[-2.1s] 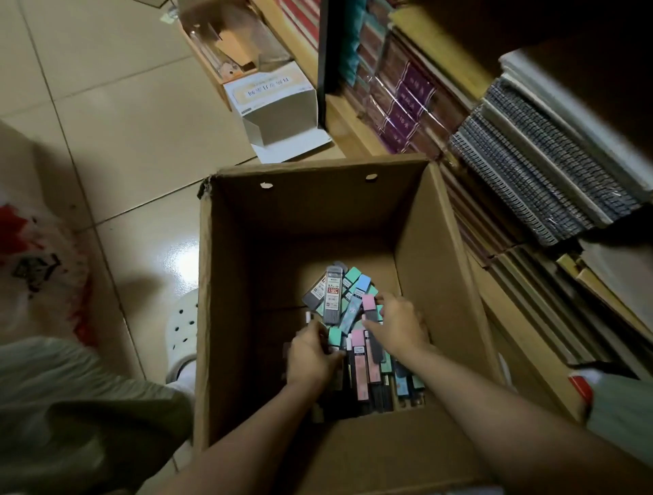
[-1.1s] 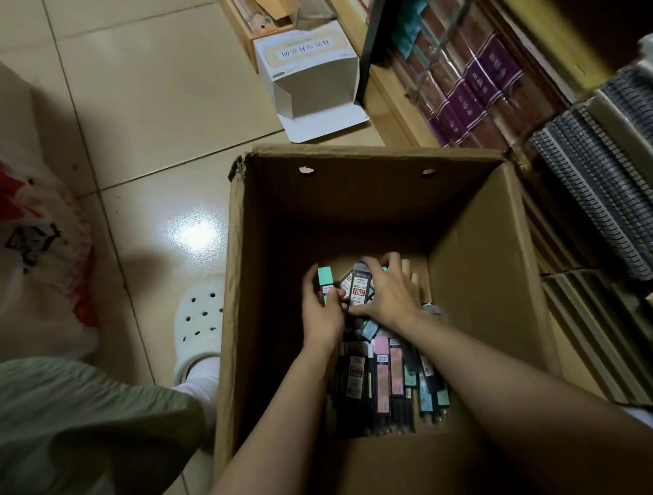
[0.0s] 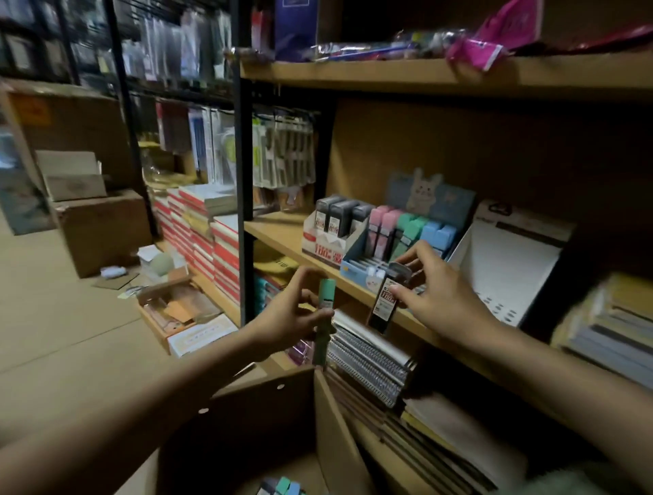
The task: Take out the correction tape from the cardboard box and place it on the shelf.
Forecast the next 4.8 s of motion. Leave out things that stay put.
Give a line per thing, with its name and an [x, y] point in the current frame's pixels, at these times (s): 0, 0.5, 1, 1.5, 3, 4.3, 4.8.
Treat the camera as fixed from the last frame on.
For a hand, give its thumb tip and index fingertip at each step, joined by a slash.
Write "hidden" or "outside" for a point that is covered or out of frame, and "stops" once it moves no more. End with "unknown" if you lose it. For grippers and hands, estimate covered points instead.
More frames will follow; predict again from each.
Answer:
green correction tape case: [323, 319] [321, 248] [335, 254] [341, 255] [414, 235] [409, 243] [411, 243]
gray correction tape case with white label: [387, 300] [366, 201] [354, 218] stops
left hand: [331, 311]/[331, 276] [324, 237]/[320, 210] [335, 242]/[329, 216] [342, 244]/[336, 214] [397, 243]/[408, 212] [390, 257]/[405, 219] [295, 443]/[295, 441]
right hand: [387, 287]/[397, 269] [367, 190]/[379, 176] [352, 213]/[358, 200] [357, 202]/[358, 190] [417, 214]/[422, 206] [405, 228]/[416, 216] [311, 434]/[307, 424]

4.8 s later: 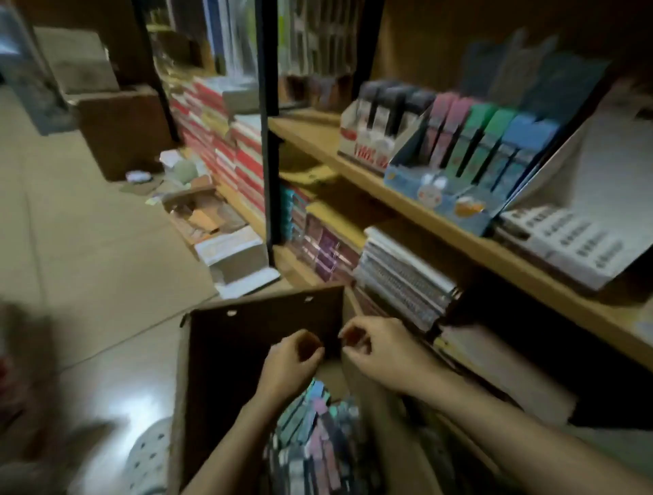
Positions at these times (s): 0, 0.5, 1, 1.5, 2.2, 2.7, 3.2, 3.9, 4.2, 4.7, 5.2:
pink correction tape case: hidden [324, 406] [326, 403] [338, 353] [494, 198] [513, 99] [438, 111] [433, 117] [431, 122] [428, 129] [428, 129]
gray correction tape case with white label: hidden [298, 473] [297, 447] [307, 333] [392, 189] [411, 142] [388, 138] [394, 134] [403, 127] [428, 66] [410, 114]
left hand: [323, 350]/[323, 348] [298, 462]/[287, 435] [299, 441]/[287, 420] [307, 327]/[306, 314] [396, 171]/[411, 146] [416, 137]/[426, 134] [390, 130]/[398, 130] [394, 129]/[401, 124] [404, 122]/[407, 115] [389, 153]/[389, 113] [388, 170]/[394, 113]
right hand: [341, 346]/[336, 336] [320, 424]/[324, 400] [321, 408]/[326, 388] [337, 344]/[339, 313] [490, 172]/[492, 122] [519, 77]/[548, 37] [442, 85]/[454, 72] [444, 87]/[454, 71] [403, 92]/[411, 73] [432, 25]/[436, 12] [404, 90]/[409, 78]

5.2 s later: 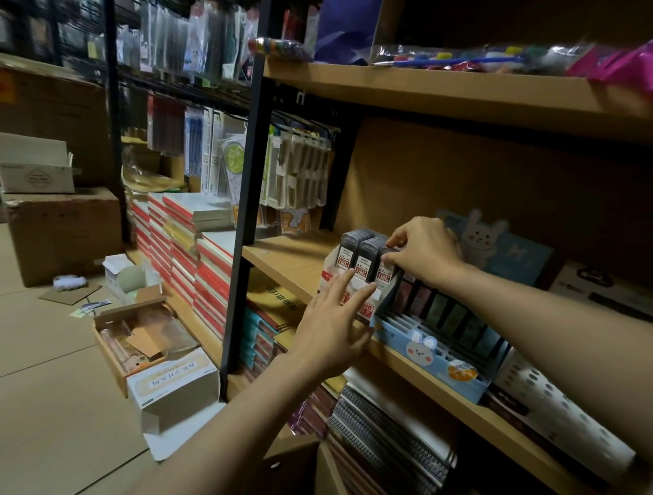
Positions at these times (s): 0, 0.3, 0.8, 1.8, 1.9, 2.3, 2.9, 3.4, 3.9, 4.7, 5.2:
gray correction tape case with white label: hidden hidden hidden outside outside outside outside outside outside [272, 471] [376, 337]
gray correction tape case with white label: hidden hidden hidden outside outside outside outside outside outside [287, 494] [393, 362]
blue correction tape case: outside outside outside outside outside outside outside outside outside outside [500, 309]
left hand: [372, 327]/[375, 275] [369, 334]/[376, 278] outside/[327, 494] outside outside outside outside outside outside [284, 487]/[277, 453] [395, 353]/[383, 325]
right hand: [381, 253]/[385, 243] [386, 246]/[390, 243] outside outside outside outside outside outside outside [336, 471]/[342, 448] [499, 291]/[523, 268]

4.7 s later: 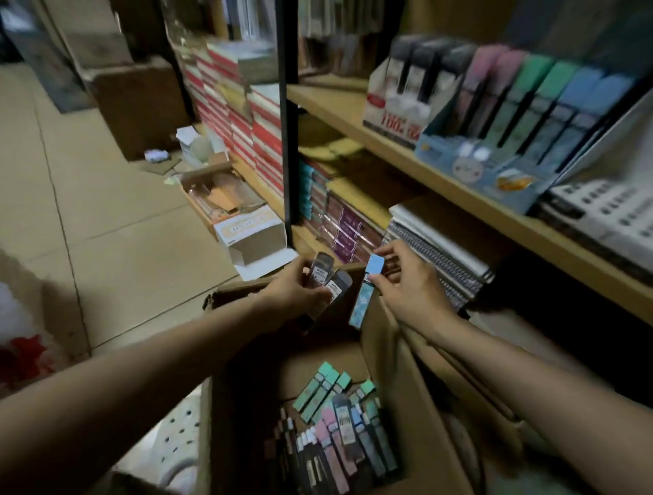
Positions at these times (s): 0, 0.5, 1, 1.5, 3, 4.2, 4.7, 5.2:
gray correction tape case with white label: [318, 275] [407, 144] [409, 95] [417, 97] [372, 99] [406, 24] [383, 57] [383, 72]
gray correction tape case with white label: [332, 292] [424, 171] [431, 118] [439, 119] [447, 29] [409, 90] stops
blue correction tape case: [366, 291] [558, 80] [566, 105] [555, 112] hidden hidden hidden hidden
left hand: [328, 286]/[323, 265] [425, 156]/[417, 134] [431, 97]/[426, 82] [438, 98]/[431, 87] [376, 88]/[377, 78] [391, 90]/[359, 58] [394, 116]/[367, 81] [393, 119]/[368, 80]
right hand: [370, 275]/[375, 258] [568, 52]/[614, 6] [579, 93]/[605, 56] [551, 117]/[574, 83] outside outside [388, 27]/[393, 24] [396, 48]/[403, 34]

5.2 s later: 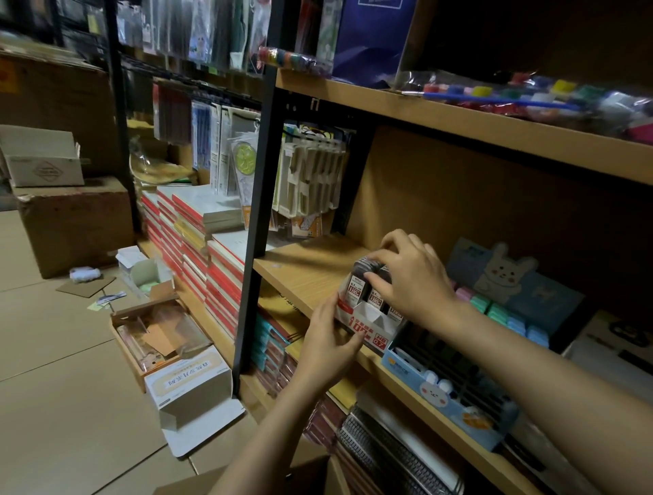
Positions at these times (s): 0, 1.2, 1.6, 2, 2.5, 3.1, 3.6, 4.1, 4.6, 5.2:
left hand: [366, 329]/[341, 285] [407, 357]/[405, 319] [368, 327]/[327, 279] [372, 337]/[342, 288] [367, 345]/[345, 294] outside outside outside outside outside
right hand: [368, 272]/[372, 256] [509, 351]/[510, 319] [376, 276]/[377, 259] [352, 262]/[358, 260] [380, 284]/[376, 265] outside outside outside outside outside

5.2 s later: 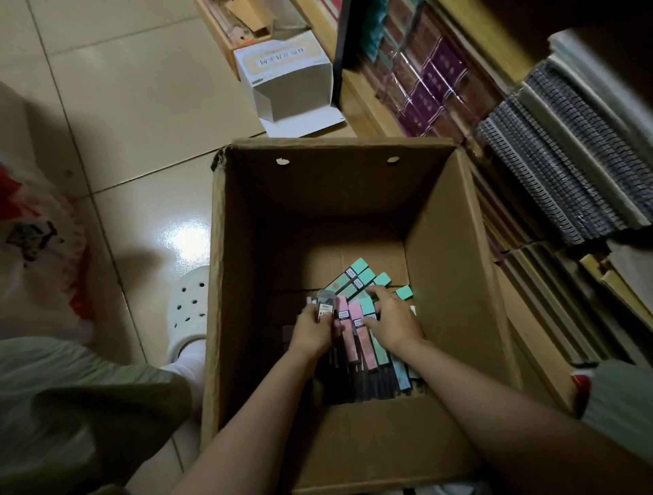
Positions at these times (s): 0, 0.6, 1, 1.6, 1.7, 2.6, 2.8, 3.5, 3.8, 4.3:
gray correction tape case with white label: [325, 309] [334, 303] [312, 303] [347, 266] [372, 254] hidden hidden hidden hidden hidden
green correction tape case: [373, 329] [347, 307] [327, 306] [368, 271] [396, 261] hidden hidden hidden hidden hidden
pink correction tape case: [363, 336] [363, 336] [361, 334] [415, 252] [444, 239] hidden hidden hidden outside hidden
left hand: [328, 309]/[333, 303] [352, 313]/[339, 295] [330, 309]/[318, 293] [366, 283]/[354, 255] [390, 275]/[381, 242] unknown
right hand: [363, 317]/[367, 286] [352, 293]/[354, 276] [360, 355]/[355, 294] [414, 247]/[425, 199] [441, 233]/[462, 179] unknown

